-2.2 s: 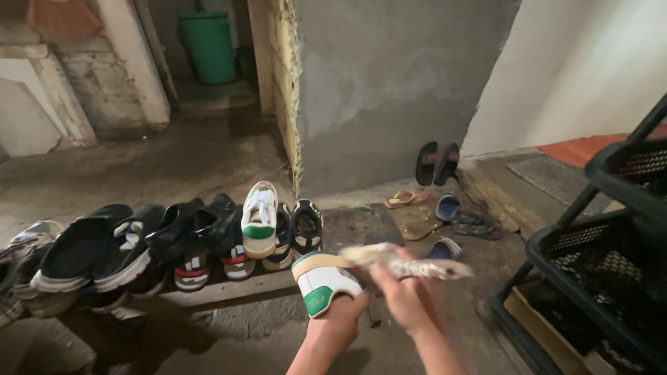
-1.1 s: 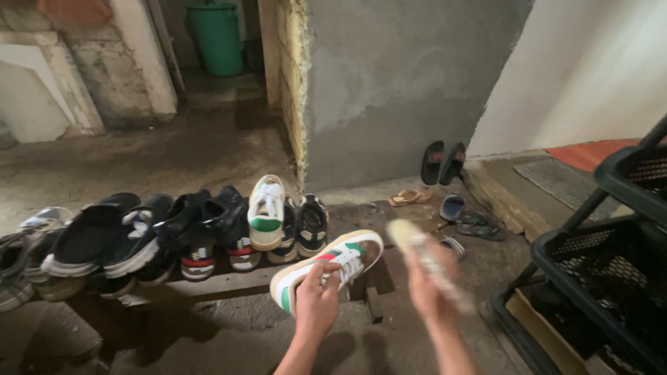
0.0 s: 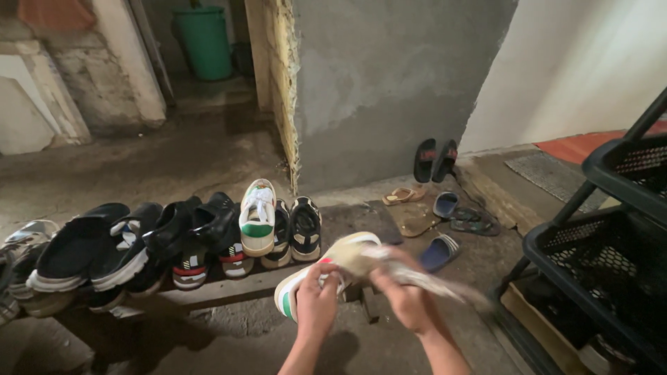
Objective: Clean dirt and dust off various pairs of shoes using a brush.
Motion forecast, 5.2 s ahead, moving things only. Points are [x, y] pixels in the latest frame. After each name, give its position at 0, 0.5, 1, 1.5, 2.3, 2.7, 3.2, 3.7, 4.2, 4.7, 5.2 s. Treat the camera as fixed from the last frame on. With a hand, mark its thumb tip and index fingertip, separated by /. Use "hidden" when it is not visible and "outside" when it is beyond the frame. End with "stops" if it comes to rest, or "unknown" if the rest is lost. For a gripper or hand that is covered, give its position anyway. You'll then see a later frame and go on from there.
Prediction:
white sneaker with green and red trim: [321, 272] [326, 273] [333, 276] [344, 262] [277, 239] [309, 236] [324, 232] [386, 234] [464, 277] [516, 284] [566, 296]
paintbrush with pale bristles: [401, 274] [405, 268] [421, 264] [445, 268] [391, 258] [361, 220] [354, 226] [347, 232] stops
left hand: [334, 274]/[335, 269] [326, 272]/[328, 265] [335, 276]/[337, 272] [315, 267]/[318, 262] [253, 263]/[255, 252] [285, 253]/[287, 243] [308, 248]/[305, 237] [367, 256]/[361, 235] [433, 299]/[432, 253] [491, 308]/[492, 284] [551, 305]/[554, 276]
right hand: [384, 266]/[378, 255] [372, 271]/[370, 262] [396, 262]/[405, 246] [420, 257]/[428, 242] [365, 260]/[361, 249] [350, 238]/[363, 232] [350, 238]/[356, 222] [394, 265]/[397, 241] [484, 297]/[487, 275] [518, 317]/[512, 287] [555, 306]/[561, 289]

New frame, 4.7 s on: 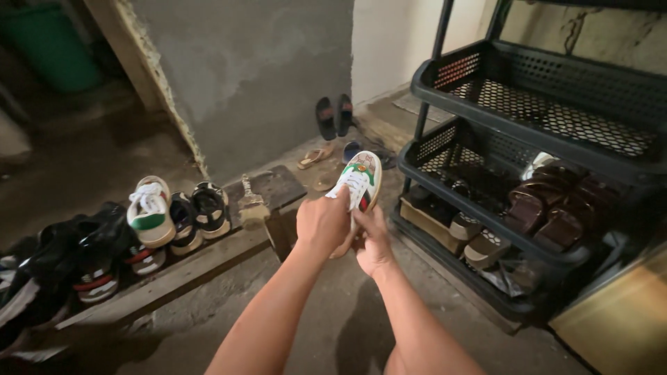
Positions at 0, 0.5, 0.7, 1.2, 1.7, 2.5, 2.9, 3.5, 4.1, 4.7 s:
white sneaker with green and red trim: [357, 190] [397, 186] [415, 183] [451, 171] [455, 166] [601, 100] [631, 100] [618, 116] [656, 77] outside
left hand: [345, 213]/[344, 196] [381, 196]/[384, 176] [401, 189]/[400, 176] [436, 176]/[423, 164] [436, 172]/[433, 165] [575, 108]/[570, 112] [615, 98]/[605, 109] [574, 144]/[601, 125] [625, 123]/[639, 100] [617, 128]/[616, 92]
right hand: [357, 211]/[361, 194] [390, 197]/[399, 185] [412, 192]/[416, 180] [452, 178]/[454, 169] [463, 172]/[465, 164] [618, 104]/[613, 97] [655, 98]/[647, 96] [628, 123]/[636, 118] [660, 109]/outside [660, 108]/outside

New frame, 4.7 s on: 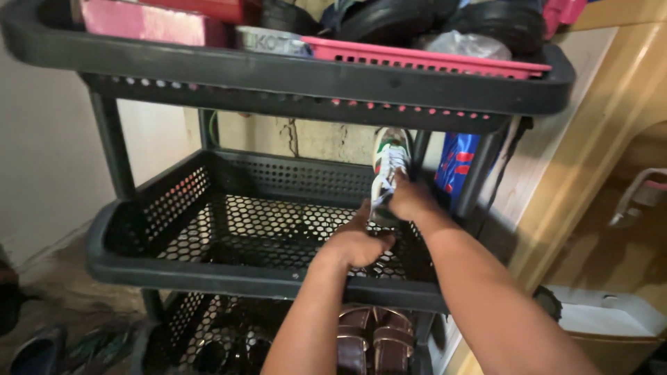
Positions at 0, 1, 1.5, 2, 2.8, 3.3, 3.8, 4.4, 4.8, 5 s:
left hand: [392, 242]/[364, 198] [390, 237]/[357, 197] [388, 239]/[355, 199] [386, 239]/[355, 198] [297, 247]/[272, 220] outside unknown
right hand: [392, 198]/[400, 165] [383, 193]/[386, 195] [387, 200]/[388, 193] [387, 193]/[390, 190] [349, 232]/[358, 234] outside unknown

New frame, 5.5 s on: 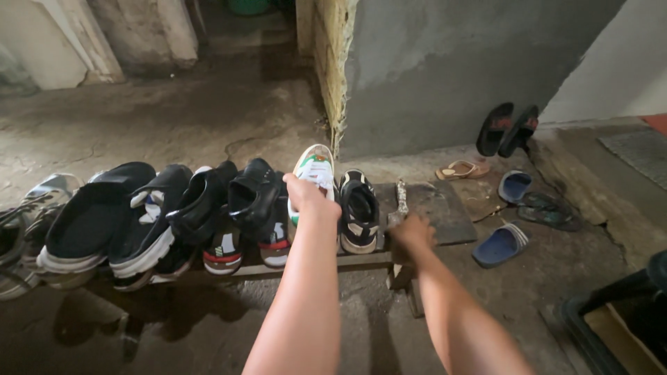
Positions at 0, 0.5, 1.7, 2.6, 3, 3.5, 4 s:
white sneaker with green and red trim: [314, 177] [365, 190] [445, 283] [440, 259] [388, 269] [401, 269] [409, 285]
paintbrush with pale bristles: [401, 214] [431, 220] [591, 290] [474, 310] [457, 320] [508, 299] [558, 292]
left hand: [285, 175]/[307, 169] [341, 192]/[362, 181] [441, 298]/[454, 286] [464, 326]/[474, 312] [457, 335]/[441, 299] [457, 333]/[433, 292] [458, 351]/[449, 327]
right hand: [388, 229]/[407, 215] [423, 225]/[429, 216] [557, 279]/[553, 256] [443, 329]/[443, 285] [443, 330]/[445, 294] [484, 309]/[495, 277] [519, 286]/[533, 259]

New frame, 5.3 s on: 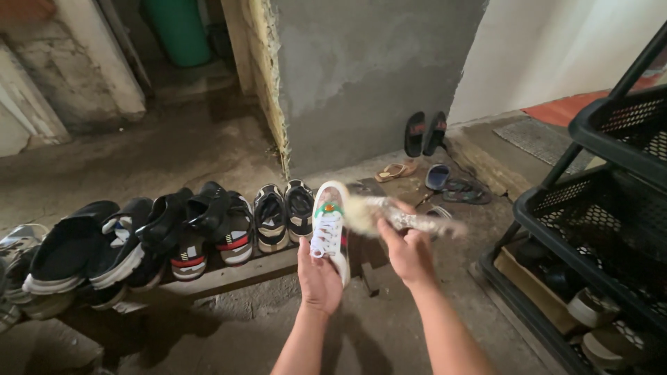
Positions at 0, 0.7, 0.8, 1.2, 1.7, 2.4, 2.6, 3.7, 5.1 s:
paintbrush with pale bristles: [401, 219] [378, 240] [391, 233] [385, 247] [400, 237] [379, 255] [401, 234] [399, 229] [400, 238]
left hand: [300, 239]/[328, 225] [306, 242]/[336, 232] [304, 243]/[332, 231] [291, 241]/[319, 226] [290, 243]/[323, 227] [292, 247]/[316, 235] [300, 245]/[326, 231] [316, 244]/[340, 232] [291, 244]/[322, 232]
right hand: [375, 224]/[375, 206] [358, 255]/[355, 239] [362, 248]/[358, 235] [362, 275]/[347, 259] [369, 241]/[371, 218] [362, 278]/[352, 261] [370, 242]/[369, 221] [381, 219]/[392, 198] [371, 236]/[365, 232]

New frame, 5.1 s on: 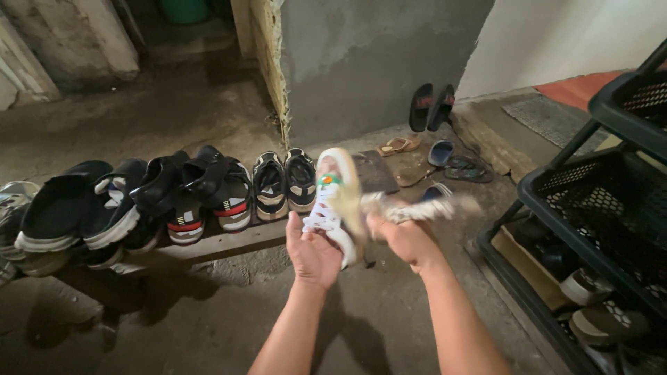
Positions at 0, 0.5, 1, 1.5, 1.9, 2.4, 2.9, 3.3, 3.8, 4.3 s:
white sneaker with green and red trim: [332, 204] [328, 202] [347, 213] [339, 208] [348, 209] [333, 200] [351, 193] [344, 208] stops
paintbrush with pale bristles: [404, 211] [390, 219] [380, 221] [389, 217] [401, 206] [373, 223] [367, 223] [410, 202] [395, 208] [406, 206]
left hand: [291, 212]/[324, 202] [296, 211]/[334, 201] [337, 225]/[351, 216] [321, 222]/[343, 217] [307, 219]/[349, 205] [292, 221]/[336, 214] [305, 219]/[349, 206] [300, 218]/[345, 204] [298, 217]/[345, 202] [294, 216]/[341, 203]
right hand: [375, 208]/[369, 204] [358, 234]/[352, 220] [367, 216]/[376, 194] [373, 213]/[376, 194] [388, 195]/[395, 176] [361, 225]/[360, 202] [351, 220]/[353, 197] [390, 193]/[399, 171] [379, 198]/[382, 180] [377, 214]/[376, 195]

